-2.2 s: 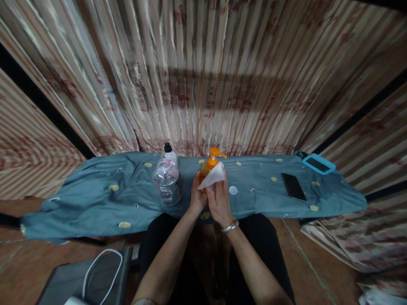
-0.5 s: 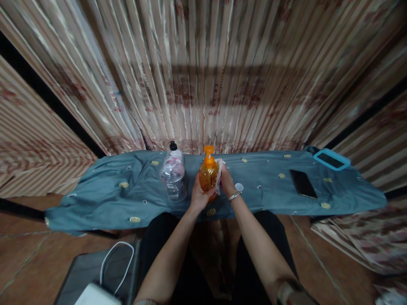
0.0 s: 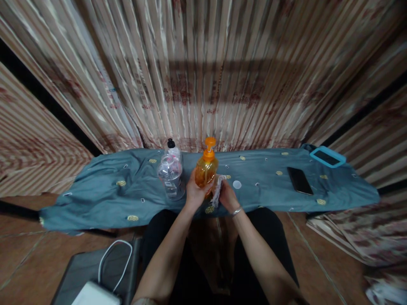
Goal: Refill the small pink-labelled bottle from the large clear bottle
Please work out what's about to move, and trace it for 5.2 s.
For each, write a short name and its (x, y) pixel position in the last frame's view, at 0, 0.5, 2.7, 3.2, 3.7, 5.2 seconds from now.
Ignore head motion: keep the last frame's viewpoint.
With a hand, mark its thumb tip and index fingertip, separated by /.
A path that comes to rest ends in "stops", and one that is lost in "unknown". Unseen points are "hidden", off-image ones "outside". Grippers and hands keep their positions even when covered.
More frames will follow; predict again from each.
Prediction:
orange pump bottle: (206, 167) (203, 165) (177, 159) (172, 156) (169, 153) (169, 153)
white bottle cap: (237, 184) (237, 184) (237, 184) (237, 184) (237, 184) (168, 162)
left hand: (213, 183)/(201, 168) (210, 181)/(197, 164) (182, 185)/(164, 176) (184, 185)/(167, 174) stops
right hand: (213, 176)/(211, 174) (214, 180)/(213, 178) (180, 172)/(180, 168) (175, 173)/(174, 171) (203, 184)/(205, 175) (171, 168)/(171, 161)

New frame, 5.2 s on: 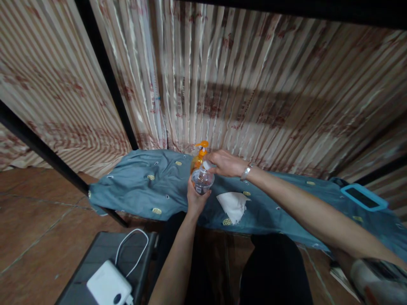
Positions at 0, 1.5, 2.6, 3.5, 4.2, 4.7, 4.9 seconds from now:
orange pump bottle: (198, 159) (198, 159) (198, 159) (237, 168) (268, 170) stops
right hand: (203, 171)/(204, 166) (195, 170)/(198, 164) (206, 167)/(208, 159) (237, 152)/(237, 152) (271, 153)/(270, 154) unknown

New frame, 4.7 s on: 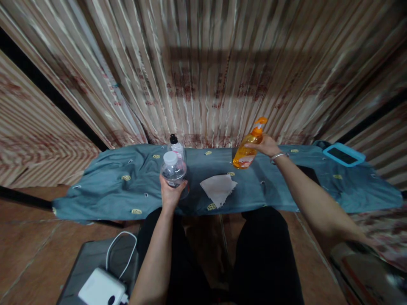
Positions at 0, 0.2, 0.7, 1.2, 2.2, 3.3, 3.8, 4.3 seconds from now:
small pink-labelled bottle: (178, 151) (178, 151) (178, 151) (178, 151) (197, 160) (216, 173) (212, 173) (209, 170)
black bottle cap: (174, 139) (174, 139) (174, 139) (174, 139) (201, 140) (222, 154) (215, 156) (210, 153)
left hand: (186, 181)/(167, 170) (186, 181)/(167, 171) (187, 184)/(163, 168) (186, 184)/(168, 171) (181, 184)/(155, 170) (203, 185)/(198, 178) (219, 183)/(208, 168) unknown

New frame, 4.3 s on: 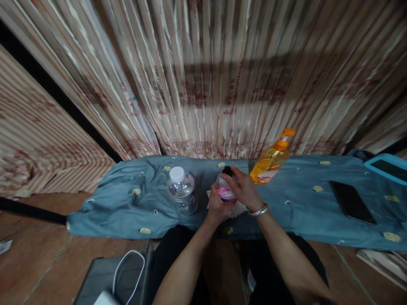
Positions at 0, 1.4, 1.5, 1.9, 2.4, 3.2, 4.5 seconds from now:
black bottle cap: (228, 171) (235, 176) (236, 177) (238, 176) (236, 177) (237, 177) (251, 211)
right hand: (221, 175)/(221, 172) (235, 181)/(236, 172) (237, 181)/(237, 171) (231, 182)/(230, 172) (232, 183)/(234, 172) (231, 182)/(234, 170) (256, 211)/(261, 201)

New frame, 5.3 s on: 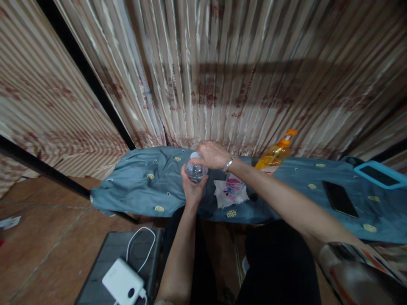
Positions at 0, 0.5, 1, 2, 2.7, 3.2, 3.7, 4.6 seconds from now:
large clear bottle: (196, 171) (197, 171) (196, 171) (196, 171) (198, 171) (220, 184) (269, 207) (278, 206)
white bottle cap: (195, 157) (196, 158) (195, 159) hidden (266, 198) (266, 198) hidden hidden
small pink-labelled bottle: (233, 183) (233, 183) (233, 183) (233, 183) (233, 183) (233, 183) (233, 183) (238, 176)
left hand: (206, 176)/(185, 164) (207, 177)/(187, 165) (207, 177)/(186, 164) (208, 179)/(182, 163) (207, 180)/(190, 167) (233, 199)/(216, 177) (287, 230)/(265, 186) (247, 186)/(230, 163)

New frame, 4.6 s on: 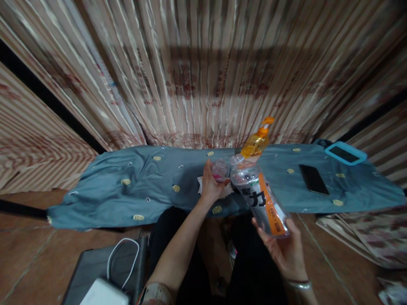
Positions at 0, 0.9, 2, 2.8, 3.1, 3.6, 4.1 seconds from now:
large clear bottle: (259, 198) (269, 204) (269, 214) (274, 215) (276, 215) (278, 215) (280, 214)
right hand: (284, 214)/(271, 209) (296, 222)/(284, 210) (282, 244)/(280, 226) (290, 251)/(288, 229) (292, 250)/(294, 223) (292, 247)/(296, 222) (296, 249)/(300, 225)

